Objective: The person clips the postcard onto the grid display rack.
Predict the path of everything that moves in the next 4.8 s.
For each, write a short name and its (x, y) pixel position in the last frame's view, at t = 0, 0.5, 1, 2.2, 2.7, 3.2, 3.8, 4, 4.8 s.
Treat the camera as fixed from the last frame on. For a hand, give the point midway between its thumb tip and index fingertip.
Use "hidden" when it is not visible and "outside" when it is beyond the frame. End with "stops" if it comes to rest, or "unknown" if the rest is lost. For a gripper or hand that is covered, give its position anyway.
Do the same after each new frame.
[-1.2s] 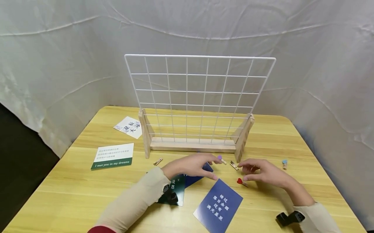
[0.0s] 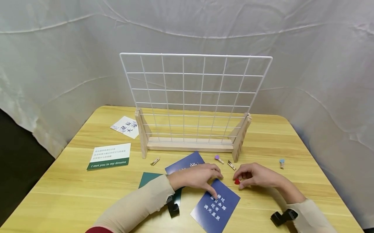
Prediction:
blue postcard with four lines of text: (216, 206) (216, 206) (214, 206) (213, 198) (204, 187) (204, 181) (208, 167) (209, 162) (222, 140)
wooden clip with red heart: (238, 183) (238, 183) (238, 183) (238, 181) (238, 179) (239, 174) (242, 163) (243, 160) (249, 134)
left hand: (221, 188) (221, 190) (219, 191) (220, 179) (219, 170) (217, 160) (216, 145) (216, 140) (220, 123)
right hand: (236, 183) (237, 183) (237, 182) (237, 181) (237, 180) (237, 176) (241, 165) (242, 159) (250, 134)

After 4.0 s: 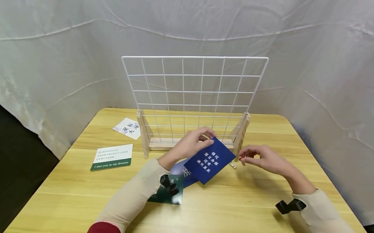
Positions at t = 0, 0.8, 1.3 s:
blue postcard with four lines of text: (209, 161) (221, 139) (226, 130)
wooden clip with red heart: (243, 159) (248, 133) (251, 117)
left hand: (216, 139) (219, 123) (220, 113)
right hand: (241, 158) (249, 133) (251, 116)

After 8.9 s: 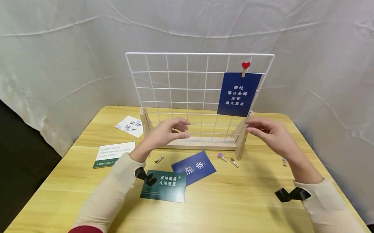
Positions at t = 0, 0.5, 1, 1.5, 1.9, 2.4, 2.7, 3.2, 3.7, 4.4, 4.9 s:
blue postcard with two large characters: (194, 168) (194, 168) (194, 168) (194, 168) (194, 168) (194, 169) (194, 168) (195, 169) (194, 166) (195, 160) (195, 157)
left hand: (191, 131) (193, 141) (194, 149) (196, 155) (197, 157) (197, 158) (197, 160) (198, 162) (198, 158) (196, 147) (195, 145)
right hand: (248, 127) (247, 138) (242, 148) (237, 155) (236, 158) (234, 159) (233, 161) (232, 164) (234, 166) (234, 164) (233, 161)

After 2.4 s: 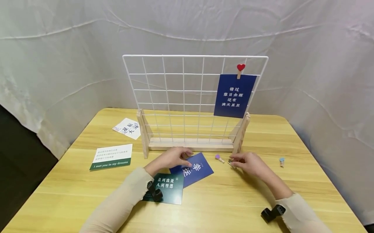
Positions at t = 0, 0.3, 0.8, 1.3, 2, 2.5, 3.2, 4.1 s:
blue postcard with two large characters: (192, 170) (192, 170) (193, 170) (192, 167) (192, 161) (192, 159) (194, 155) (196, 151)
wooden clip with dark blue decoration: (232, 164) (230, 164) (231, 166) (231, 166) (231, 165) (232, 161) (233, 158) (233, 155)
left hand: (194, 160) (194, 161) (196, 164) (195, 159) (193, 148) (192, 146) (192, 142) (190, 140)

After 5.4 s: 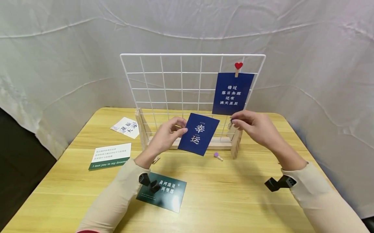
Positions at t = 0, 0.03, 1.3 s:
blue postcard with two large characters: (198, 134) (198, 134) (201, 115)
wooden clip with dark blue decoration: (231, 122) (231, 122) (222, 100)
left hand: (188, 127) (188, 127) (188, 110)
right hand: (233, 121) (233, 120) (225, 96)

